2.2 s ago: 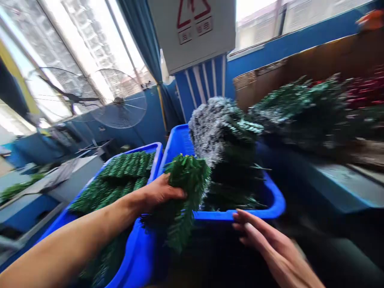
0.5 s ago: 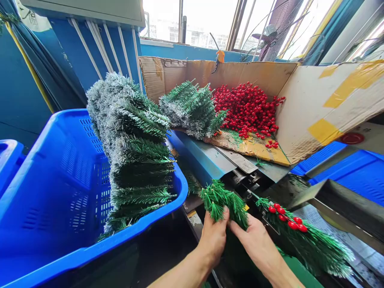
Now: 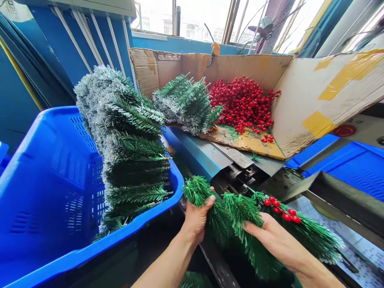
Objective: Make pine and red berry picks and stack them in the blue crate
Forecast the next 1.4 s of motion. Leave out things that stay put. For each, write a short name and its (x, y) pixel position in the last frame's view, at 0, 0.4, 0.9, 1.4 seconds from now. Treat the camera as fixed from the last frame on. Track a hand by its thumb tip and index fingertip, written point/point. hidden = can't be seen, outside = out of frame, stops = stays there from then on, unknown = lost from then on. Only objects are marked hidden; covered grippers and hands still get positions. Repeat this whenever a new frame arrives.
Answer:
bunch of plain green pine sprigs: (207, 204) (220, 204) (221, 194) (198, 168)
pine pick with red berries: (297, 226) (297, 226) (297, 226) (301, 216)
left hand: (217, 198)/(212, 191) (238, 214)/(234, 207) (231, 197)/(224, 190) (212, 168)/(187, 157)
right hand: (238, 222)/(231, 218) (241, 232)/(246, 234) (254, 217)/(239, 207) (254, 186)/(248, 184)

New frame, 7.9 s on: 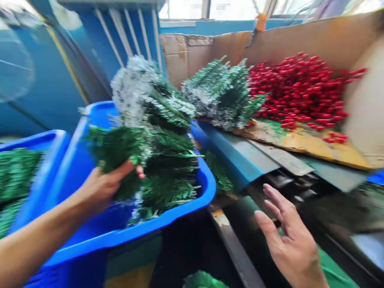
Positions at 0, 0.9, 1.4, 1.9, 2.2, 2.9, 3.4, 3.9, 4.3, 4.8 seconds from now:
bunch of frost-tipped pine sprigs: (119, 156) (135, 166) (213, 178) (247, 206) (258, 209) (264, 209) (262, 217) (253, 207) (259, 224) (262, 232)
left hand: (137, 159)/(138, 167) (123, 185)/(131, 202) (251, 218)/(244, 200) (252, 194)/(248, 185) (268, 205)/(272, 205) (254, 196)/(254, 195) (268, 205)/(275, 203) (258, 186)/(258, 189) (248, 180)/(248, 186) (251, 188)/(252, 196)
right hand: (259, 212)/(266, 187) (152, 193)/(144, 179) (214, 193)/(209, 175) (254, 221)/(241, 198) (265, 222)/(251, 205) (275, 216)/(265, 202) (272, 224)/(274, 239) (267, 221)/(263, 197) (290, 173)/(281, 164) unknown

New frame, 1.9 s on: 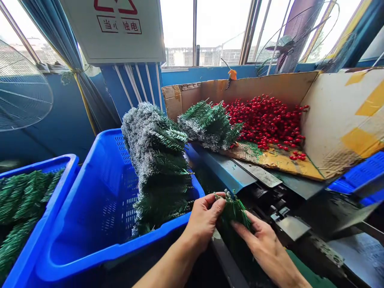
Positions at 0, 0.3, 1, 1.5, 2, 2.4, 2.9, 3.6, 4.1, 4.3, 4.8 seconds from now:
bunch of frost-tipped pine sprigs: (234, 216) (244, 219) (250, 219) (249, 226) (241, 217) (247, 232) (250, 240) (244, 219) (251, 227) (260, 226) (285, 214)
left hand: (227, 199)/(228, 195) (238, 207)/(245, 209) (232, 203)/(235, 203) (241, 209)/(249, 208) (236, 195)/(237, 198) (229, 191)/(231, 197) (233, 198)/(236, 206) (236, 199)/(240, 202) (236, 205)/(252, 213) (248, 207)/(260, 211) (258, 236)/(262, 233)
right hand: (231, 221)/(224, 206) (240, 222)/(233, 212) (249, 219)/(246, 210) (249, 227)/(252, 240) (246, 225)/(242, 205) (261, 185)/(255, 178) unknown

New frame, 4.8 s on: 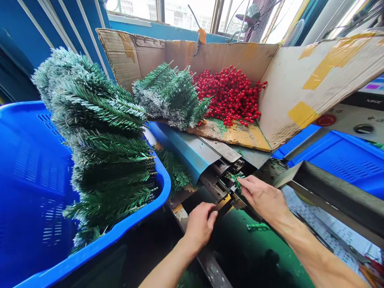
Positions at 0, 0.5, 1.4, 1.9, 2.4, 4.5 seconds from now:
bunch of plain green pine sprigs: (175, 169) (175, 169) (175, 169) (171, 159) (203, 167) (185, 176)
bunch of frost-tipped pine sprigs: (240, 186) (240, 185) (272, 212) (272, 212) (272, 212) (284, 211)
left hand: (219, 212)/(222, 208) (223, 220)/(226, 218) (185, 208)/(168, 196) (181, 192)/(169, 177) (189, 208)/(183, 189) (193, 164)/(174, 158)
right hand: (243, 186)/(237, 183) (242, 181)/(241, 169) (180, 173)/(177, 167) (170, 172)/(172, 171) (200, 166)/(201, 162) (238, 179)/(231, 177)

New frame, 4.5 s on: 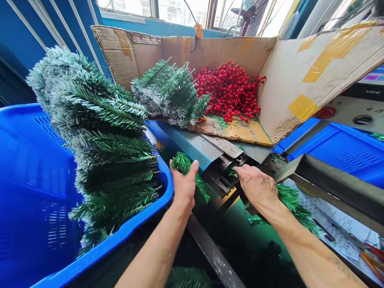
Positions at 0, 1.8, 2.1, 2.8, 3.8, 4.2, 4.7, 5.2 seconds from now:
bunch of plain green pine sprigs: (189, 174) (180, 172) stops
bunch of frost-tipped pine sprigs: (288, 204) hidden hidden hidden (372, 276) hidden hidden hidden
bunch of frost-tipped pine sprigs: hidden (131, 209) (116, 211) (66, 205) (197, 179) (211, 200) (207, 204) (204, 206)
left hand: (197, 161)/(176, 156) (110, 230)/(118, 219) (102, 236)/(107, 226) (76, 220)/(75, 230) (224, 192)/(218, 200) (232, 226)/(218, 227) (229, 226)/(217, 236) (221, 217)/(215, 228)

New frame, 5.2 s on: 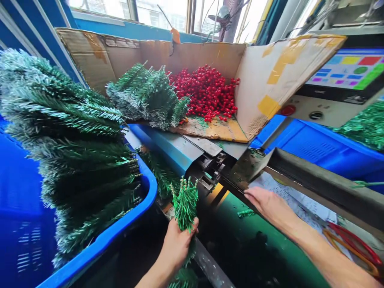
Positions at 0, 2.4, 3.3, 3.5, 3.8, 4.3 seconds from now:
bunch of frost-tipped pine sprigs: (185, 206) hidden (200, 217) (200, 212) (195, 209) (214, 221)

